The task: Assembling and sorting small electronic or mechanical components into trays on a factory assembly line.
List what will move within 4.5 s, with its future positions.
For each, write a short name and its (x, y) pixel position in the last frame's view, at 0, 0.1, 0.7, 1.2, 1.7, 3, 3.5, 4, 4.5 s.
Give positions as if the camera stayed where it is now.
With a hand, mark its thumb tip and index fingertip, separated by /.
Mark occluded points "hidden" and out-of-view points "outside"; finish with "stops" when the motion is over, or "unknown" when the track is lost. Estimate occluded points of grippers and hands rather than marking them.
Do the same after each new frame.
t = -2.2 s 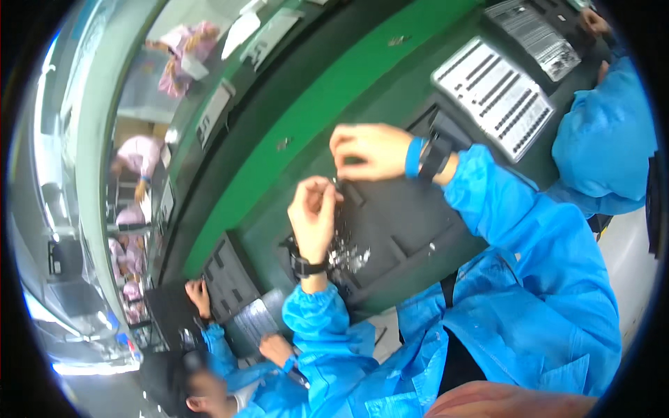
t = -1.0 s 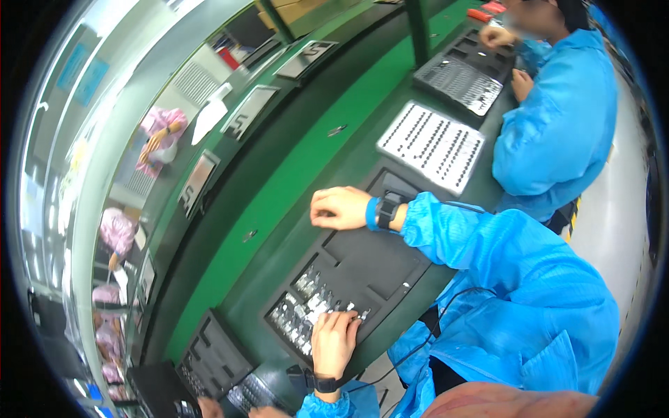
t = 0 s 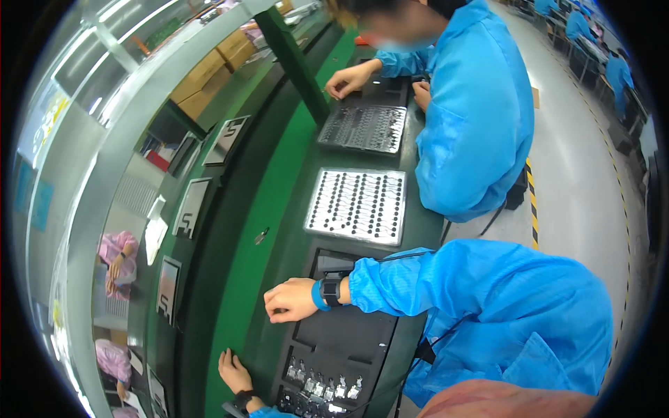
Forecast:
small circuit board with flex cable: (228, 348) (228, 349) (232, 353) (256, 355) (251, 353) (250, 353) (252, 356) (255, 351) (255, 347)
left hand: (235, 357)/(228, 349) (232, 360)/(227, 352) (236, 352)/(233, 349) (266, 343)/(255, 337) (263, 342)/(256, 333) (265, 339)/(256, 332) (269, 334)/(260, 328) stops
right hand: (275, 321)/(279, 317) (274, 322)/(278, 317) (276, 322)/(279, 317) (271, 312)/(274, 308) (331, 192)/(316, 184) (333, 197)/(326, 194) (338, 189)/(339, 186) (345, 172)/(340, 168) (328, 162)/(316, 154)

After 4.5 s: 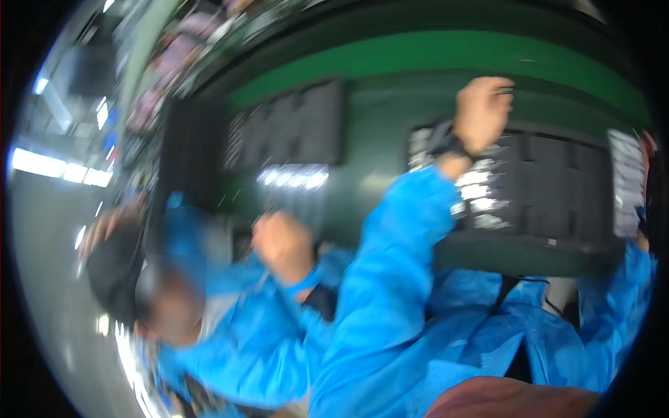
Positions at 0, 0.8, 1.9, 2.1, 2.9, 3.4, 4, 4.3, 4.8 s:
small circuit board with flex cable: (503, 92) (499, 109) (490, 99) (491, 104) (501, 109) (500, 111) (502, 113) (503, 121) (493, 108)
tiny round black component with wires: hidden hidden (522, 98) (521, 102) (527, 113) (521, 113) (518, 116) (509, 123) (504, 106)
left hand: (497, 98)/(498, 85) (486, 110)/(482, 104) (487, 107)/(485, 92) (493, 110)/(488, 96) (497, 114)/(495, 103) (498, 118)/(498, 106) (499, 121)/(499, 109) (498, 126)/(499, 116) (483, 109)/(484, 99)

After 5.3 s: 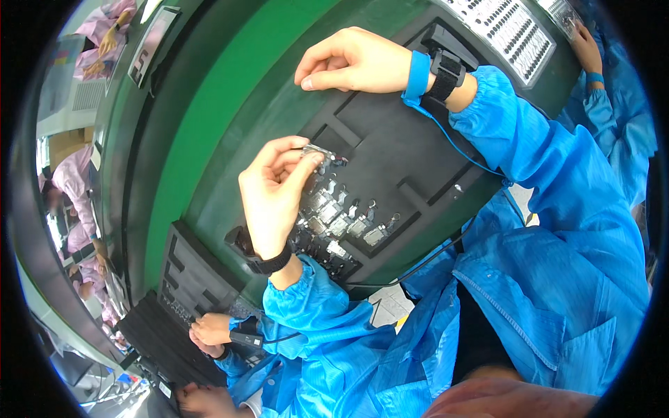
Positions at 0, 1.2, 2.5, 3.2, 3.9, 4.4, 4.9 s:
small circuit board with flex cable: (319, 154) (334, 147) stops
tiny round black component with wires: (344, 161) (360, 159) stops
left hand: (314, 157)/(305, 139) (341, 159)/(329, 143) (298, 141)/(294, 135) (316, 134)/(302, 125) (322, 142)/(302, 123) (323, 148)/(302, 124) (324, 148)/(303, 124)

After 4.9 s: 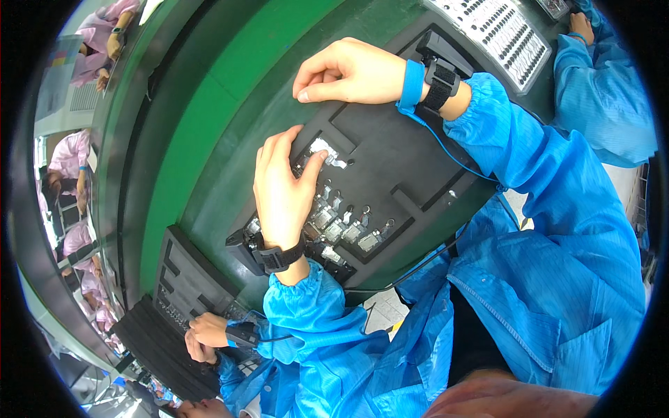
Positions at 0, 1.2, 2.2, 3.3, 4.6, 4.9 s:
left hand: (319, 154)/(298, 130) (316, 153)/(298, 133) (311, 155)/(298, 130) (320, 139)/(305, 126) (326, 145)/(307, 126) (328, 146)/(307, 130)
right hand: (303, 96)/(301, 92) (305, 100)/(304, 96) (305, 96)/(303, 93) (315, 84)/(314, 87) stops

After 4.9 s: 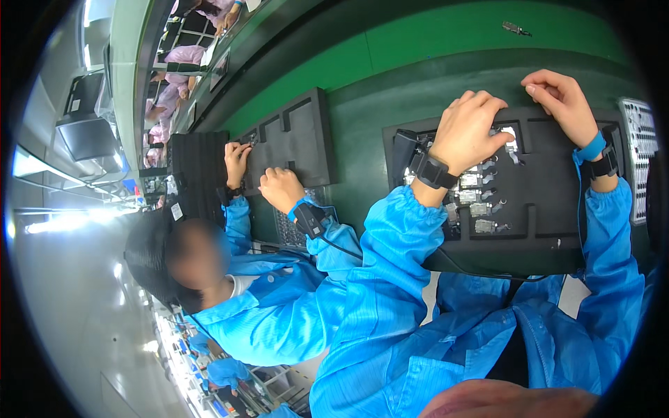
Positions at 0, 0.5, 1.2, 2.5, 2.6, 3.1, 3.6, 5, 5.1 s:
small circuit board with flex cable: (512, 27) (512, 27) (512, 27) (512, 27) (512, 27) (512, 27) (460, 38) (538, 82) (533, 82)
tiny round black component with wires: hidden hidden hidden hidden (633, 115) (635, 106) (514, 44) (532, 97) (526, 96)
left hand: (508, 134)/(501, 110) (507, 127)/(501, 108) (501, 144)/(496, 101) (500, 128)/(490, 97) (500, 128)/(490, 98) (488, 104)/(479, 88) (430, 38)/(432, 30) (498, 98)/(499, 101) (496, 99)/(497, 102)

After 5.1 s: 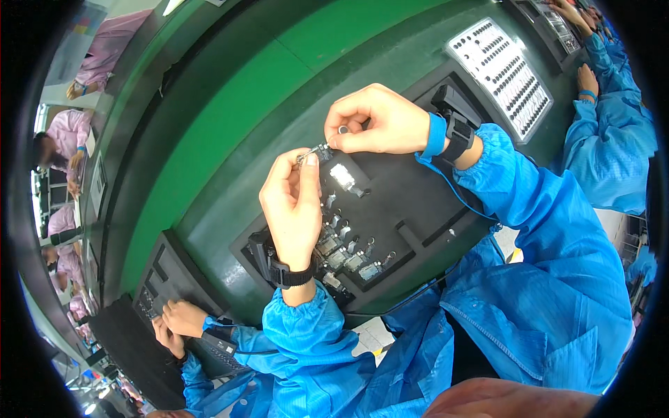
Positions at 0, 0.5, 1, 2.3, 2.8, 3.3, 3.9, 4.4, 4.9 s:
small circuit board with flex cable: (313, 156) (313, 156) (306, 156) (305, 150) (296, 161) (308, 167) (311, 161) (328, 185) (363, 187)
tiny round black component with wires: (343, 130) (340, 130) (339, 133) (337, 136) (337, 131) (342, 131) (336, 165) (331, 193) (363, 211)
left hand: (313, 155)/(318, 155) (313, 156)/(315, 154) (312, 157)/(317, 157) (321, 152)/(321, 148) (324, 144)/(324, 142) (328, 143)/(332, 146) (328, 141)/(327, 134) (306, 178)/(305, 157) (335, 199)/(329, 185)
right hand: (341, 142)/(338, 139) (338, 146)/(337, 140) (333, 145)/(336, 140) (339, 139)/(339, 133) (343, 131)/(343, 127) (346, 132)/(346, 132) (347, 134)/(342, 132) (328, 131)/(327, 125) (328, 130)/(330, 126)

